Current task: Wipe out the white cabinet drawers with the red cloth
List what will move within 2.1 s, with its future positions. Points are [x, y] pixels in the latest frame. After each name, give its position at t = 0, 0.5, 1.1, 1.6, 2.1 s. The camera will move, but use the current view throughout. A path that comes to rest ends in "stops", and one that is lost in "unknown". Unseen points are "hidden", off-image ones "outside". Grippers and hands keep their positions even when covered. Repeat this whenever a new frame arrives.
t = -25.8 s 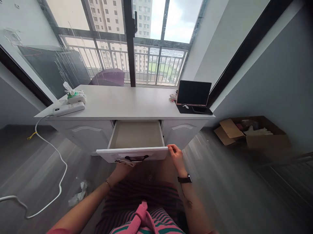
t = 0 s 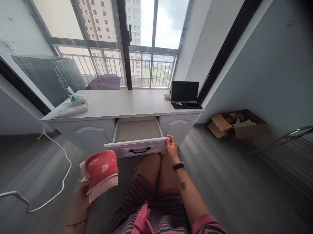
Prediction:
red cloth: hidden [113, 177] [127, 146] [161, 148] [124, 156]

